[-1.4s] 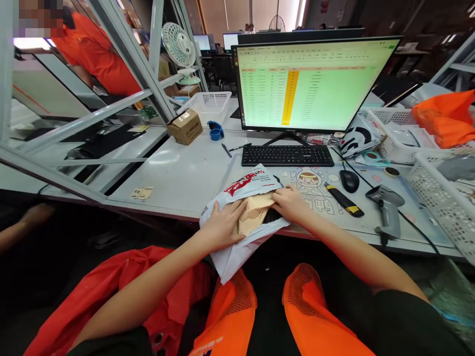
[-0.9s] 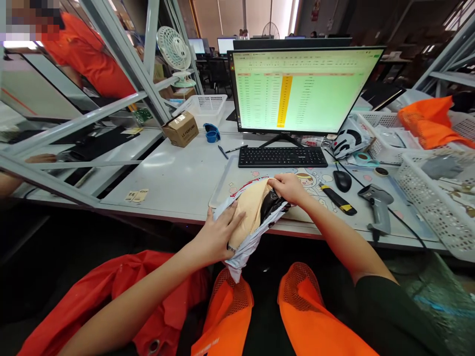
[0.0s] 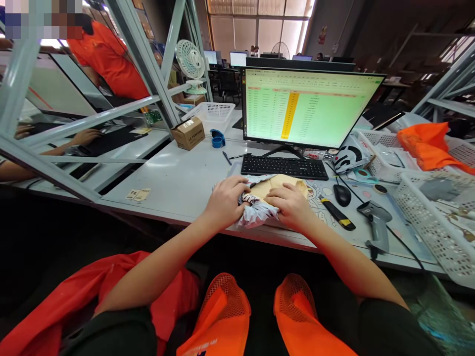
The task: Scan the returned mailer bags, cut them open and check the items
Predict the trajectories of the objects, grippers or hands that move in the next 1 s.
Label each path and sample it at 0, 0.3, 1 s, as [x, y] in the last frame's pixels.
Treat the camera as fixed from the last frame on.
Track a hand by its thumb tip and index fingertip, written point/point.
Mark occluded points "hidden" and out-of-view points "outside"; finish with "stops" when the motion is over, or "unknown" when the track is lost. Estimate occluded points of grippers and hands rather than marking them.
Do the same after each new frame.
white mailer bag with red print: [256, 208] [254, 205] [253, 225]
cream garment pouch: [281, 188] [282, 202] [285, 207]
left hand: [243, 200]/[247, 195] [231, 216]/[234, 213] [221, 219]/[222, 224]
right hand: [276, 206]/[264, 204] [282, 214]/[285, 219] [320, 192]/[309, 198]

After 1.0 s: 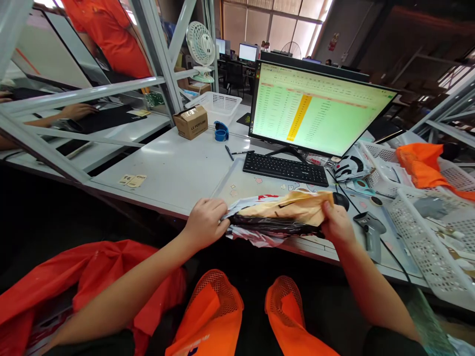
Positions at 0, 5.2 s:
cream garment pouch: [289, 210] [219, 193]
left hand: [223, 216]/[223, 220] [207, 205]/[218, 195]
right hand: [328, 199]/[315, 203] [357, 226]/[363, 230]

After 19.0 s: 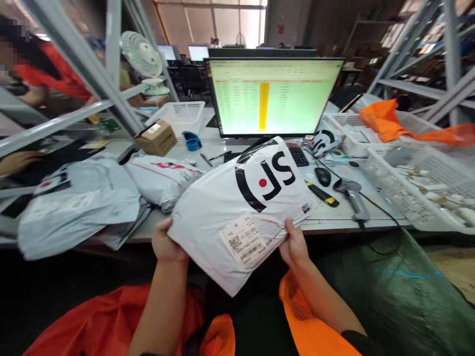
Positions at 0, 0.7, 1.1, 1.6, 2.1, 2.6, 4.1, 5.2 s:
white SF mailer bag: [241, 213] [238, 224] [236, 217] [241, 218] [241, 225] [244, 228] [249, 218] [257, 213]
grey barcode scanner: [352, 195] [352, 193] [360, 197] [309, 212] [356, 191] stops
black and yellow utility knife: [321, 194] [321, 194] [321, 194] [321, 194] [321, 194] hidden [260, 185] [326, 186]
left hand: [186, 207]/[195, 206] [222, 217]/[218, 215] [219, 213]/[217, 208] [221, 214]/[222, 215] [219, 214]/[220, 214] [222, 218]/[223, 220] [237, 201]/[232, 189] [259, 178]/[255, 186]
right hand: [287, 215]/[282, 205] [355, 192]/[362, 195] [348, 199]/[348, 202] [322, 232]/[308, 225] [352, 190]/[357, 193] [284, 165]/[285, 159] [263, 188]/[264, 188] [278, 194]/[275, 184]

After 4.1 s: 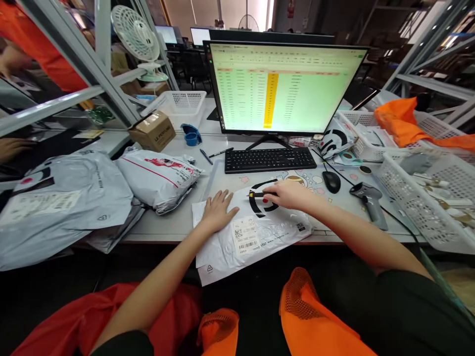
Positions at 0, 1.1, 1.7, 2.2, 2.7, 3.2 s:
white SF mailer bag: [249, 229] [257, 226] [270, 237] [268, 248] [251, 269] [246, 270]
black and yellow utility knife: [263, 195] [336, 197] stops
left hand: [236, 207]/[232, 193] [261, 184]/[257, 192] [278, 204]/[263, 212] [287, 211]/[276, 223] [282, 229]/[273, 232] [265, 215]/[263, 215]
right hand: [266, 197]/[266, 196] [282, 204]/[279, 191] [293, 214]/[288, 219] [302, 229]/[298, 229] [304, 246]/[305, 244] [318, 240]/[315, 240]

